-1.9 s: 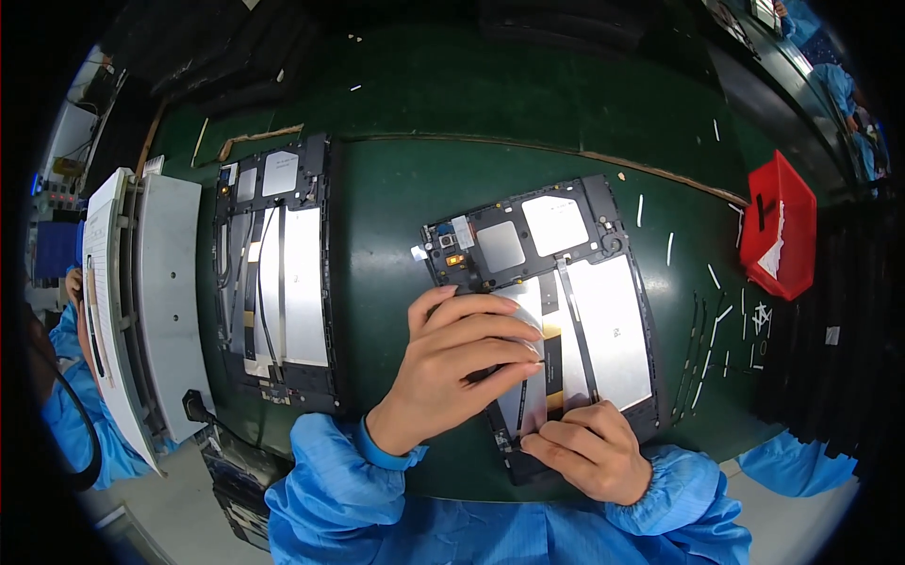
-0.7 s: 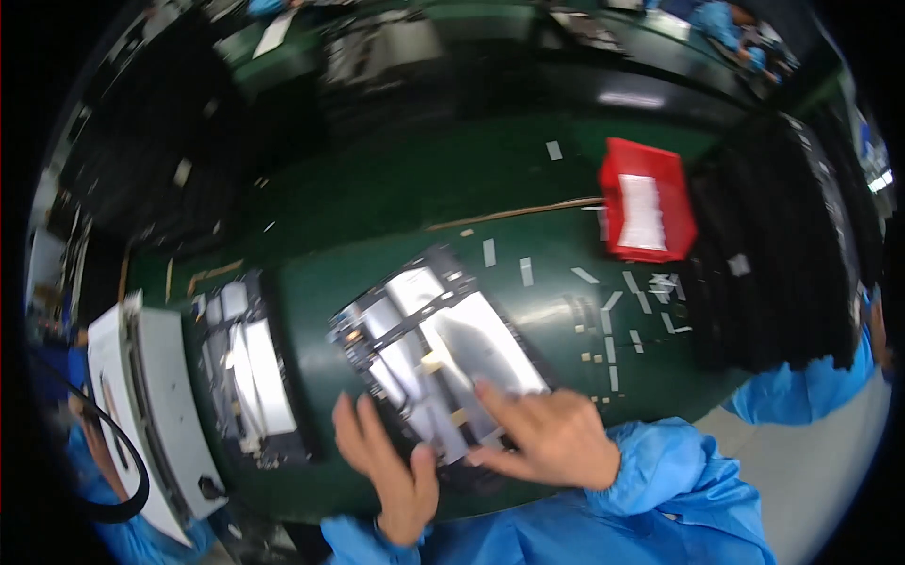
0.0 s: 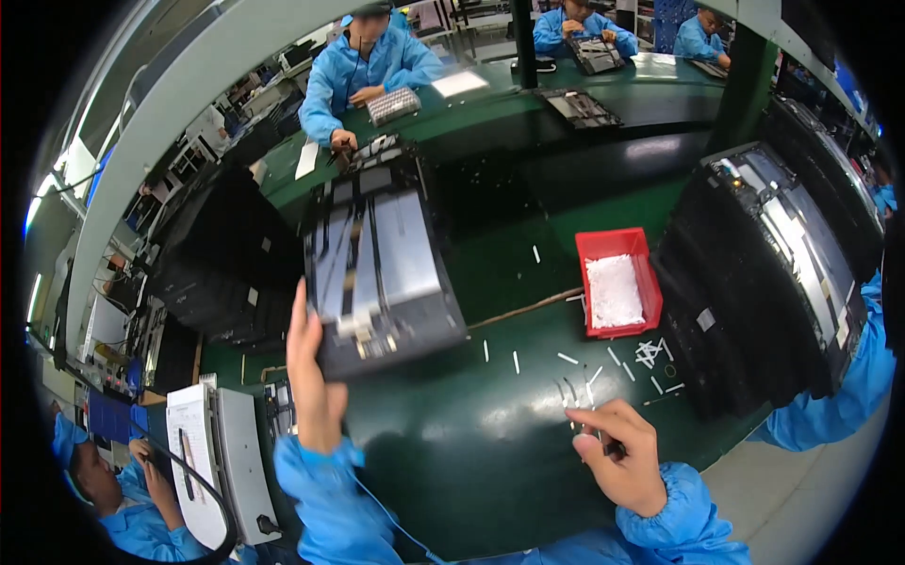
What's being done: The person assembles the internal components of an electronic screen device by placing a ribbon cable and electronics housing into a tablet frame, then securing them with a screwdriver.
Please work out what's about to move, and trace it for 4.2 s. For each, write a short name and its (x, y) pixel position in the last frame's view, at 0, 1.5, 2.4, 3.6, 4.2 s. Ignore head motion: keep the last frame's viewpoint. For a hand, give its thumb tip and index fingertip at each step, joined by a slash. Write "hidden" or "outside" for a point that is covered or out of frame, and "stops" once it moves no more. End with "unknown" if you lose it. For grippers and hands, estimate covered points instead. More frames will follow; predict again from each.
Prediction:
open tablet frame: (379, 261) (402, 206) stops
clear plastic bag with label: hidden outside (445, 38) (481, 512) (502, 503)
flat black pry tool: (614, 446) hidden hidden (533, 489) (533, 489)
left hand: (317, 316)/(307, 280) (502, 374)/(500, 354) (426, 372)/(427, 347) (504, 550)/(492, 547) outside/(516, 556)
right hand: (574, 444)/(573, 414) outside (602, 21)/(601, 29) (507, 558)/(520, 551) outside/(538, 553)

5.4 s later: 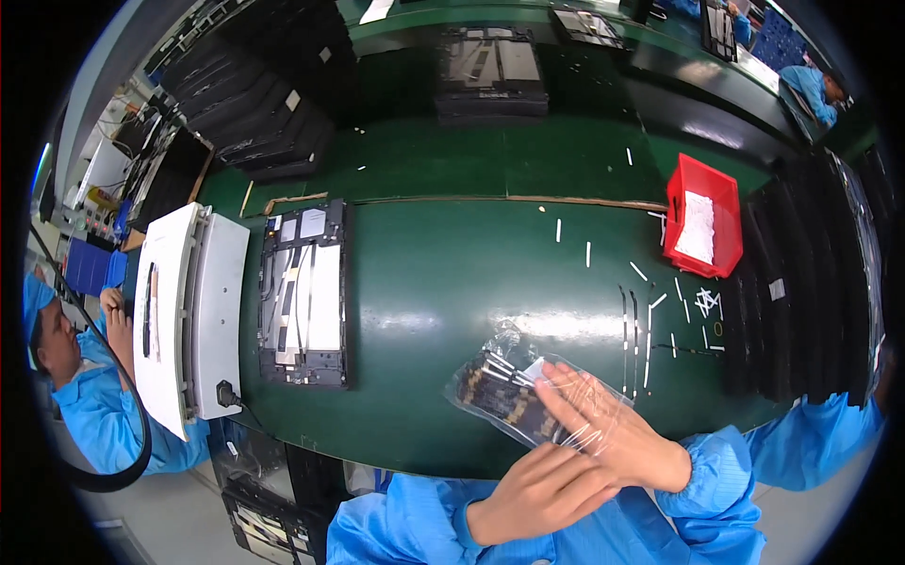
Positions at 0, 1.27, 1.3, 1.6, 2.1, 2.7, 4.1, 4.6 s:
clear plastic bag with label: (530, 398) (512, 430) (511, 430) (511, 405) (502, 433) (411, 272) (613, 270) hidden
bundle of black ribbon cables: (506, 398) (503, 409) (502, 408) (507, 380) (559, 441) (612, 355) (642, 323) (642, 323)
left hand: (607, 483)/(597, 475) (505, 429)/(517, 404) (513, 432)/(524, 406) (486, 398)/(485, 353) (435, 374)/(423, 365) (304, 255)/(329, 250) (626, 268)/(611, 235) (470, 241)/(475, 238)
right hand: (565, 451)/(542, 392) (544, 483)/(514, 463) (537, 485)/(516, 467) (531, 456)/(511, 439) (573, 490)/(550, 478) (648, 321)/(644, 319) (616, 303)/(611, 249) unknown

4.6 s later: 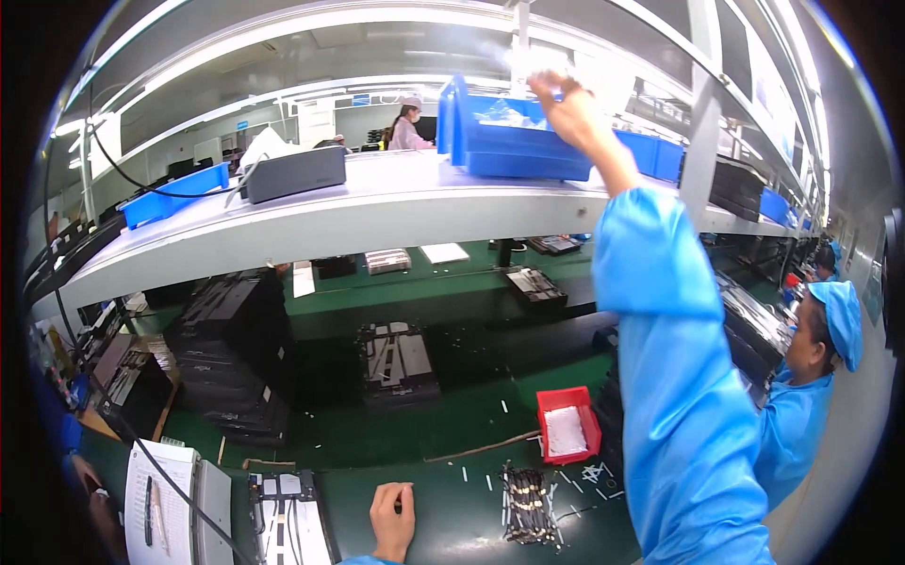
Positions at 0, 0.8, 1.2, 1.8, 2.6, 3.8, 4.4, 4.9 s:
stack of tablet frames: (747, 325) (747, 325) (747, 325) (714, 400) (699, 396) (690, 395) (686, 398) (669, 409)
open tablet frame: (752, 314) (752, 314) (752, 314) (718, 387) (702, 382) (688, 379) (691, 380) (679, 394)
left hand: (406, 490)/(409, 488) (493, 479)/(497, 473) (646, 436)/(621, 434) (659, 419)/(646, 422) (659, 413)/(659, 410) (650, 433)/(623, 412) (671, 448)/(620, 422) (656, 490)/(596, 444)
right hand: (531, 78)/(540, 77) outside outside (607, 545)/(612, 542) (703, 460)/(699, 442) (704, 448)/(706, 433) (697, 460)/(706, 438) (691, 480)/(684, 466)

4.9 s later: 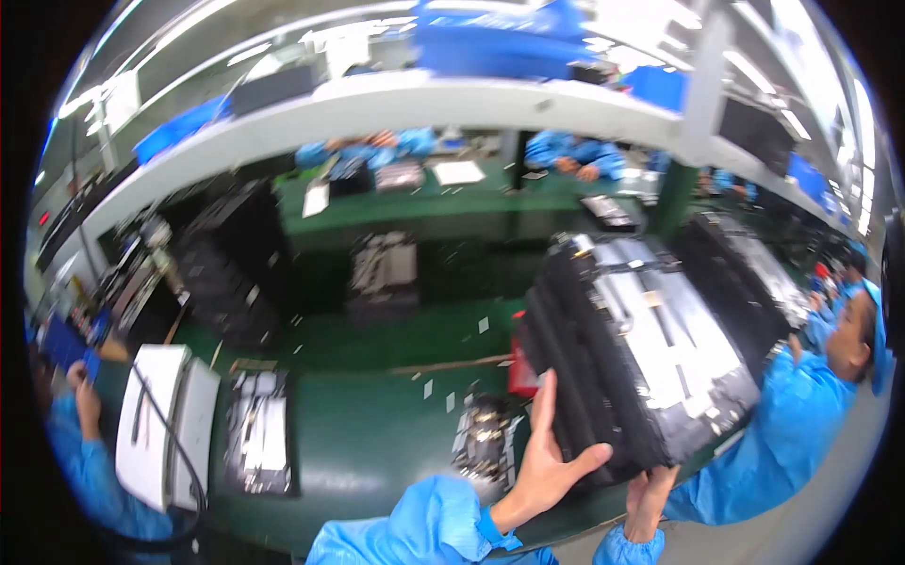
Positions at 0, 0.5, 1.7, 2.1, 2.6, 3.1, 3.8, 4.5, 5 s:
stack of tablet frames: (643, 353) (392, 461) (357, 454) stops
open tablet frame: (662, 339) (394, 465) (354, 455) stops
thin black ribbon cable: hidden hidden hidden (394, 506) (398, 516) (392, 491) (365, 511) (355, 560) (349, 531)
flat black pry tool: hidden hidden hidden hidden (376, 538) (367, 539) (353, 546) outside (380, 561)
left hand: (608, 450)/(553, 376) (414, 527)/(382, 476) (296, 534)/(310, 522) outside/(352, 555) outside/(363, 560) (358, 549)/(347, 543) (357, 549)/(346, 545) outside outside/(353, 555)
right hand: (668, 451)/(666, 433) (472, 532)/(493, 497) (510, 457)/(523, 465) (370, 541)/(359, 524) (375, 537)/(365, 532) (373, 541)/(361, 528) (366, 550)/(356, 533) outside/(338, 549) (439, 499)/(430, 487)

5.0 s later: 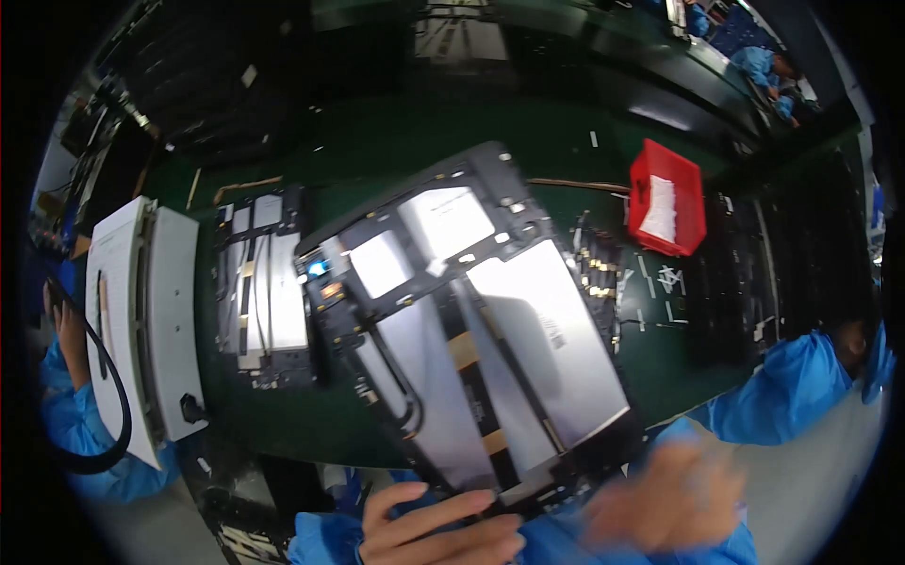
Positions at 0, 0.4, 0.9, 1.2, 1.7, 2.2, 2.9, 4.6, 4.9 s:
thin black ribbon cable: (462, 475) (451, 437) (437, 388) (433, 386) (474, 437) (479, 385) (480, 389) hidden hidden
flat black pry tool: (548, 537) (551, 515) (553, 489) hidden hidden hidden hidden hidden hidden
left hand: (493, 548)/(503, 536) (462, 477)/(455, 460) (462, 466)/(463, 449) (469, 460)/(464, 443) (471, 418)/(474, 405) (467, 456)/(465, 404) (427, 458)/(423, 344) unknown
right hand: (656, 439)/(653, 424) (648, 416)/(647, 373) (511, 500)/(490, 487) (516, 502)/(485, 489) (533, 509)/(493, 485) (525, 497)/(495, 484) (516, 550)/(511, 481) (579, 145)/(588, 148) (603, 311)/(615, 312)

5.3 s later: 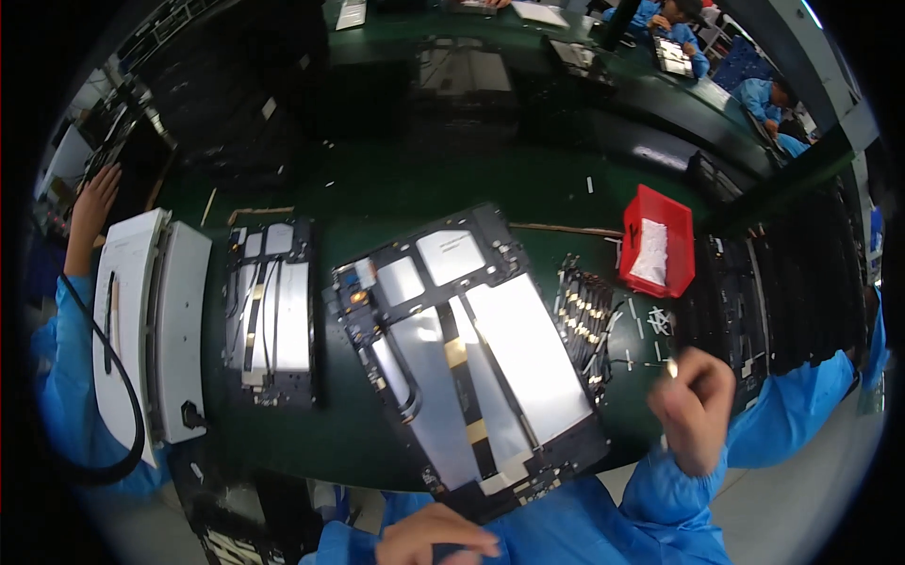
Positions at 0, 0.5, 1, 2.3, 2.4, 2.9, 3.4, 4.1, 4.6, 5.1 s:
thin black ribbon cable: (670, 388) (527, 556) (539, 437) (510, 411) (525, 422) (487, 412) (437, 413) (412, 527) (456, 504) (461, 502)
flat black pry tool: hidden (555, 558) (516, 474) (488, 490) (492, 491) (482, 492) (473, 487) (480, 513) (488, 504) (533, 513)
left hand: (484, 564)/(489, 542) outside/(496, 552) (459, 545)/(466, 497) (444, 488)/(422, 481) (446, 490)/(423, 481) (442, 489)/(423, 480) (444, 494)/(424, 479) (432, 502)/(421, 484) (452, 532)/(451, 523) (459, 523)/(455, 515)
right hand: (660, 388)/(664, 397) outside/(506, 553) (492, 475)/(497, 467) (474, 492)/(476, 476) (474, 491)/(476, 476) (474, 495)/(472, 477) (480, 495)/(464, 476) (444, 522)/(437, 502) (452, 514)/(466, 485) (470, 516)/(467, 489)

